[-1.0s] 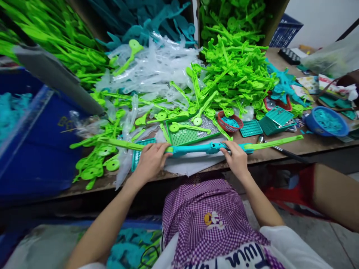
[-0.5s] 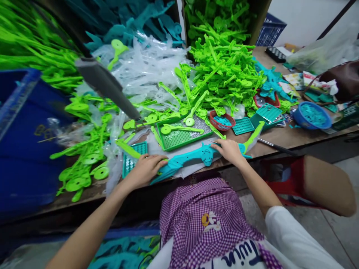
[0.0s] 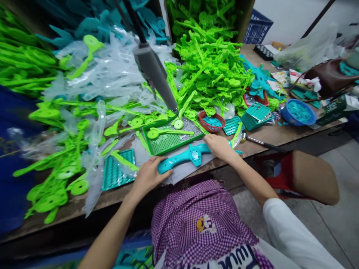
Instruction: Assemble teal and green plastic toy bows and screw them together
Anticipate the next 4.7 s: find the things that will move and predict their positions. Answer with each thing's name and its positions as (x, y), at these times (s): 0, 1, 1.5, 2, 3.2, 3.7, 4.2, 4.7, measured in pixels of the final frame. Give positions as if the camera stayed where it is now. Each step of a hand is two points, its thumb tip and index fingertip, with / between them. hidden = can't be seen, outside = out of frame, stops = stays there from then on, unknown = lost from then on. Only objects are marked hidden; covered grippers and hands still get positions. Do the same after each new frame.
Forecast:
right hand: (206, 143)/(205, 143) (247, 98)/(249, 97) (238, 99)/(241, 96) (243, 114)/(235, 113) (215, 145)/(214, 141) (211, 148)/(210, 145) (213, 145)/(214, 148) (208, 161)/(207, 150)

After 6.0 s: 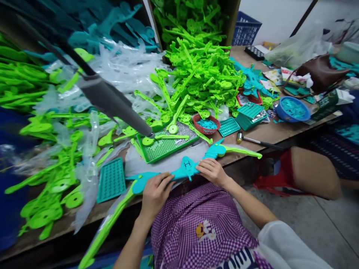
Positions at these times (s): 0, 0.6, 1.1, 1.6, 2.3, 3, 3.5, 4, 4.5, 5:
teal and green toy bow: (181, 171) (182, 172) (178, 171) (181, 170) (180, 170) (181, 171) (180, 170) (175, 170) (185, 159) (175, 170)
small mallet with black handle: (257, 142) (257, 142) (249, 138) (249, 141) (235, 156) (241, 153) (261, 156) (265, 156) (263, 142) (266, 147)
left hand: (171, 181)/(174, 176) (133, 202)/(132, 195) (208, 163)/(208, 151) (208, 162)/(207, 152) (207, 162)/(207, 152) (208, 161)/(207, 151) (207, 160)/(207, 150) (208, 158)/(207, 150) (209, 153)/(207, 151) (216, 159)/(216, 149)
right hand: (199, 173)/(193, 170) (205, 172)/(199, 167) (253, 143)/(250, 141) (251, 141)/(250, 141) (240, 165)/(236, 160) (246, 160)/(242, 156) (262, 162)/(256, 159) (266, 158)/(258, 157) (261, 136)/(258, 142) (258, 145)/(260, 149)

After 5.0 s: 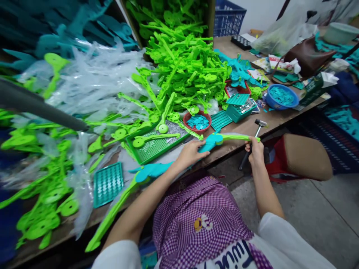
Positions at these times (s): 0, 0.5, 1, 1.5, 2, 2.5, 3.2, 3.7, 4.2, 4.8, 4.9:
teal and green toy bow: (167, 167) (183, 163) (186, 158) (173, 163) (186, 160) (185, 160) (187, 162) (185, 162) (188, 165) (175, 158) (177, 157)
small mallet with black handle: (255, 136) (253, 142) (234, 145) (136, 125) (167, 183) (161, 187) (151, 194) (142, 199) (131, 219) (219, 157) (227, 163)
left hand: (207, 153)/(207, 143) (130, 216)/(119, 207) (140, 205)/(144, 208) (143, 203)/(148, 203) (141, 202)/(150, 203) (141, 202)/(150, 202) (135, 216)/(146, 213) (124, 219)/(140, 218) (124, 218)/(138, 220) (65, 221)/(82, 224) (65, 216)/(78, 220)
right hand: (248, 135)/(249, 138) (248, 136)/(251, 139) (234, 150)/(233, 150) (158, 140)/(154, 137) (180, 182)/(181, 180) (175, 186)/(177, 181) (169, 187)/(173, 182) (162, 192)/(165, 187) (154, 204)/(160, 196) (225, 162)/(226, 158) (231, 164)/(234, 161)

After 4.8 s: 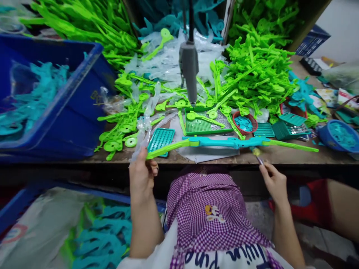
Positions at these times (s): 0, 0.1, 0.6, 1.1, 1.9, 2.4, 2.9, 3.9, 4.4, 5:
teal and green toy bow: (224, 143) (226, 142) (227, 140) (226, 141) (225, 150) (224, 154) (223, 155) (223, 155) (218, 153) (217, 158)
small mallet with black handle: (261, 161) (261, 171) (291, 158) (289, 155) stops
left hand: (146, 146)/(149, 155) (146, 143)/(148, 151) (150, 142)/(148, 148) (151, 149)/(150, 156) (169, 157)/(164, 154) (190, 159)/(189, 147) (190, 164)/(187, 151) (185, 166)/(184, 157) (179, 164)/(177, 156) (173, 168)/(171, 157)
right hand: (262, 169)/(260, 166) (263, 174)/(263, 174) (274, 155)/(271, 152) (254, 153)/(251, 148) (238, 156)/(235, 150) (240, 159)/(237, 155) (238, 159)/(235, 154) (192, 151)/(190, 151) (254, 147)/(250, 147) (263, 141)/(264, 131)

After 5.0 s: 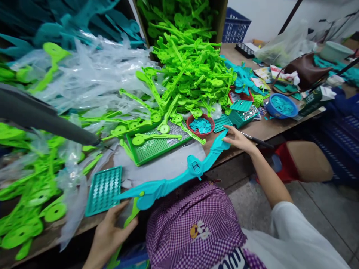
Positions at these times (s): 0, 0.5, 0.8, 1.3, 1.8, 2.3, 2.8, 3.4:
teal and green toy bow: (184, 176) (179, 183) (167, 176) (171, 174) (164, 167) (164, 164) (167, 172) (160, 166)
left hand: (135, 215)/(128, 203) (116, 226)/(107, 220) unknown
right hand: (223, 139)/(222, 127) (229, 147)/(226, 136) (229, 153)/(229, 140) (227, 150)/(224, 136) (232, 144)/(230, 138) (236, 150)/(236, 144) (224, 147)/(219, 139) (216, 141)/(213, 136)

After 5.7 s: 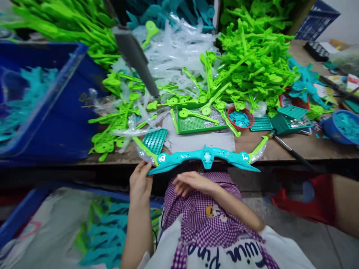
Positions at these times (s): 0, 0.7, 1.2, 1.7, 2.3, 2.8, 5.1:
teal and green toy bow: (199, 155) (199, 157) (200, 156) (202, 157) (193, 165) (179, 164) hidden
left hand: (153, 162)/(147, 162) (144, 158)/(146, 152) (144, 152)/(145, 151) (143, 154)/(144, 149) (120, 164)/(114, 160) (110, 175)/(96, 169) (20, 214)/outside
right hand: (177, 182)/(176, 190) (166, 161)/(167, 171) (168, 160)/(163, 169) (275, 162)/(275, 165) (271, 151)/(273, 155) (279, 140)/(270, 145) (151, 201)/(153, 199)

